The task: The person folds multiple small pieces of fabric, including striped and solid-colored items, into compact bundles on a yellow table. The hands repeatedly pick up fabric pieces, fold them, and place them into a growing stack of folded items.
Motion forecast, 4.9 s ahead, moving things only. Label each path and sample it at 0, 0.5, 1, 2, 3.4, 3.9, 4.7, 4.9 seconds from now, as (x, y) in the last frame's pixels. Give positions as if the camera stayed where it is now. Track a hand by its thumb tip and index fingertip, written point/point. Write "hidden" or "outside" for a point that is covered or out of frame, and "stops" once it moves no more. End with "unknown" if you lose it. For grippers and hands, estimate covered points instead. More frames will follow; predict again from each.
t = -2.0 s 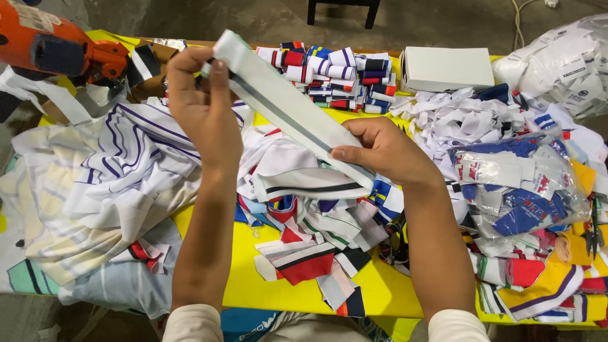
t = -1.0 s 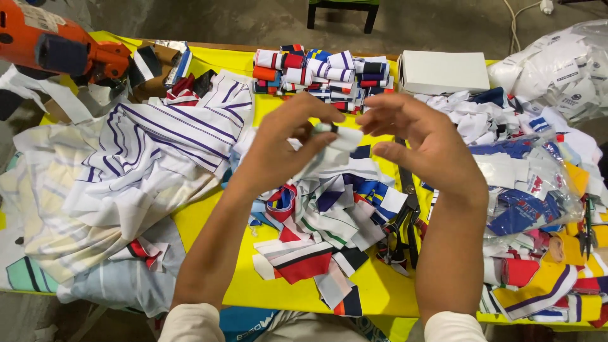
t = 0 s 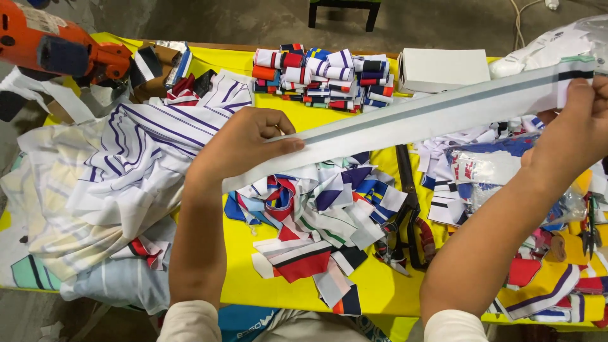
white fabric strip with black stripe and mint edge: (409, 122) (362, 153) (345, 140) (349, 153) (348, 119) (348, 115) (348, 125) (362, 127)
left hand: (302, 146)/(296, 139) (341, 155)/(344, 118) (332, 127)/(337, 117) (324, 141)/(347, 130) (347, 128)/(314, 65) (355, 134)/(332, 72) (349, 134)/(341, 102) (369, 158)/(357, 114)
right hand: (581, 87)/(583, 84) (369, 134)/(365, 129) (350, 141)/(347, 122) (365, 135)/(354, 128) (358, 110)/(352, 108) (356, 114)/(348, 111) (363, 122)/(356, 108) (379, 102)/(380, 94)

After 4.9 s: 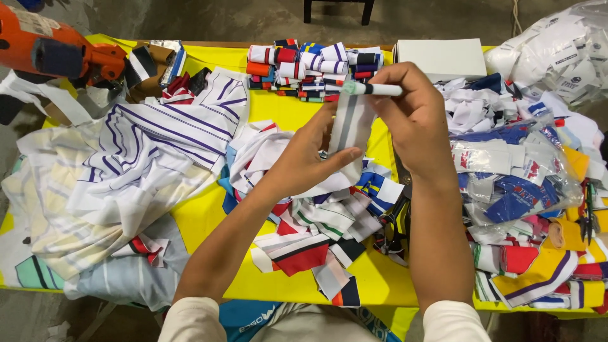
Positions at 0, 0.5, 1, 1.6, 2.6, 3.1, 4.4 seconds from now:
white fabric strip with black stripe and mint edge: (355, 119) (440, 112) (375, 113) (337, 115) (248, 93) (271, 101) (342, 140)
left hand: (363, 150)/(351, 106) (338, 175)/(348, 149) (345, 119)/(342, 85) (326, 111)/(326, 102) (97, 62)/(90, 60) (257, 81)/(256, 70) (312, 122)/(341, 124)
right hand: (371, 93)/(371, 85) (547, 59)/(571, 53) (394, 96)/(379, 84) (341, 112)/(341, 80) (375, 130)/(372, 126) (393, 97)/(395, 77) (367, 122)/(353, 117)

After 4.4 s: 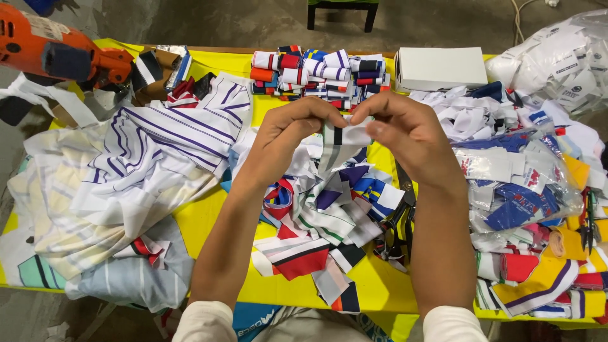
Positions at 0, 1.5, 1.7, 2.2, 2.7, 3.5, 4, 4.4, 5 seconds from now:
white fabric strip with black stripe and mint edge: (342, 141) (336, 119) (338, 127) (344, 133) (340, 114) (454, 105) (424, 104) (362, 110) (350, 133)
left hand: (313, 123)/(342, 125) (326, 113)/(329, 96) (327, 120)/(335, 105) (334, 132)/(343, 90) (327, 111)/(322, 88) (365, 161)/(364, 142) (353, 129)/(345, 76) (339, 111)/(340, 77) (331, 118)/(350, 105)
right hand: (367, 123)/(353, 119) (350, 109)/(348, 98) (359, 119)/(354, 105) (357, 126)/(359, 107) (351, 109)/(349, 101) (563, 63)/(583, 50) (438, 75)/(446, 70) (374, 96)/(376, 93) (361, 122)/(356, 110)

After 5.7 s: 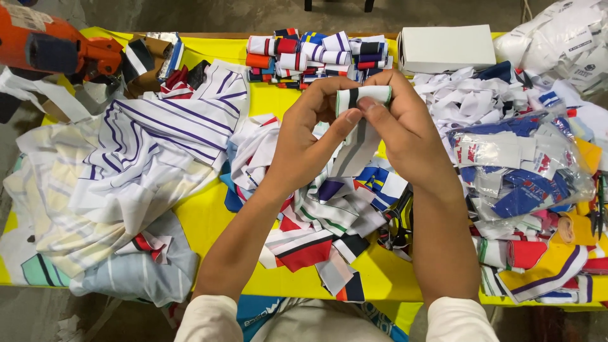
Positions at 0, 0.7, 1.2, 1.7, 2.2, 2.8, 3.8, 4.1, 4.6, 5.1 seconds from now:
white fabric strip with black stripe and mint edge: (359, 114) (337, 132) (323, 142) (319, 142) (291, 137) (299, 153) (331, 147) (331, 149) (330, 140) (332, 144)
left hand: (355, 110)/(356, 87) (330, 124)/(335, 118) (315, 137)/(319, 138) (313, 137)/(315, 135) (245, 114)/(248, 112) (261, 108)/(260, 106) (329, 134)/(337, 124) (326, 125)/(336, 124) (325, 132)/(330, 120) (321, 129)/(330, 120)
right hand: (366, 98)/(361, 95) (346, 121)/(338, 120) (326, 145)/(323, 145) (321, 156)/(320, 152) (319, 158)/(315, 154) (345, 168)/(343, 169) (348, 140)/(340, 126) (350, 129)/(337, 123) (343, 133)/(340, 124) (344, 132)/(342, 123)

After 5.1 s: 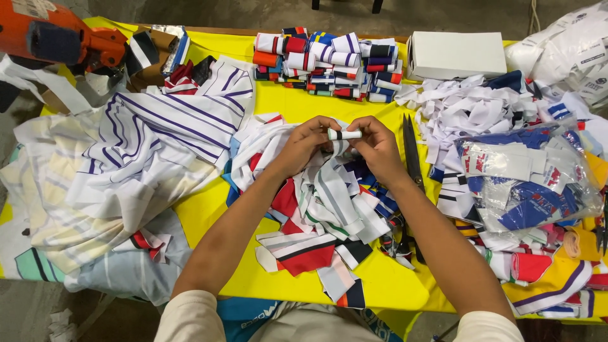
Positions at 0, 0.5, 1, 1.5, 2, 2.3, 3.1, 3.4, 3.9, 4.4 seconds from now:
white fabric strip with black stripe and mint edge: (337, 150) (334, 147) (338, 146) (336, 145) (338, 146) (341, 151) (348, 141) (366, 123) (403, 115) (341, 134)
left hand: (327, 134)/(336, 125) (334, 136)/(335, 121) (339, 138)/(340, 127) (334, 134)/(338, 128) (336, 138)/(342, 128) (334, 139)/(342, 129) (340, 154)/(341, 121) (328, 140)/(332, 113) (309, 117)/(313, 103) (330, 139)/(335, 127)
right hand: (350, 138)/(349, 130) (352, 136)/(348, 119) (346, 139)/(349, 121) (344, 139)/(342, 128) (348, 137)/(346, 127) (362, 131)/(351, 127) (364, 123)/(366, 120) (394, 114)/(397, 112) (411, 114)/(417, 113) (347, 138)/(346, 131)

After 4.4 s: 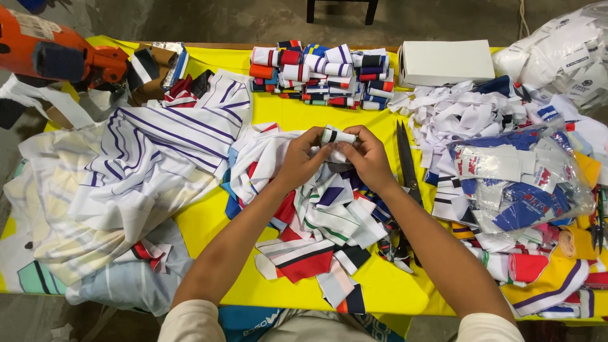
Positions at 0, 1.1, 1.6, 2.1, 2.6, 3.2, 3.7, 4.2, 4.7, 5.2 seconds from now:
right hand: (343, 145)/(342, 138) (345, 142)/(349, 116) (348, 142)/(345, 135) (347, 148)/(347, 139) (342, 149)/(343, 140) (345, 147)/(340, 135) (352, 136)/(343, 134) (346, 140)/(347, 128) (347, 145)/(345, 132) (348, 140)/(347, 123)

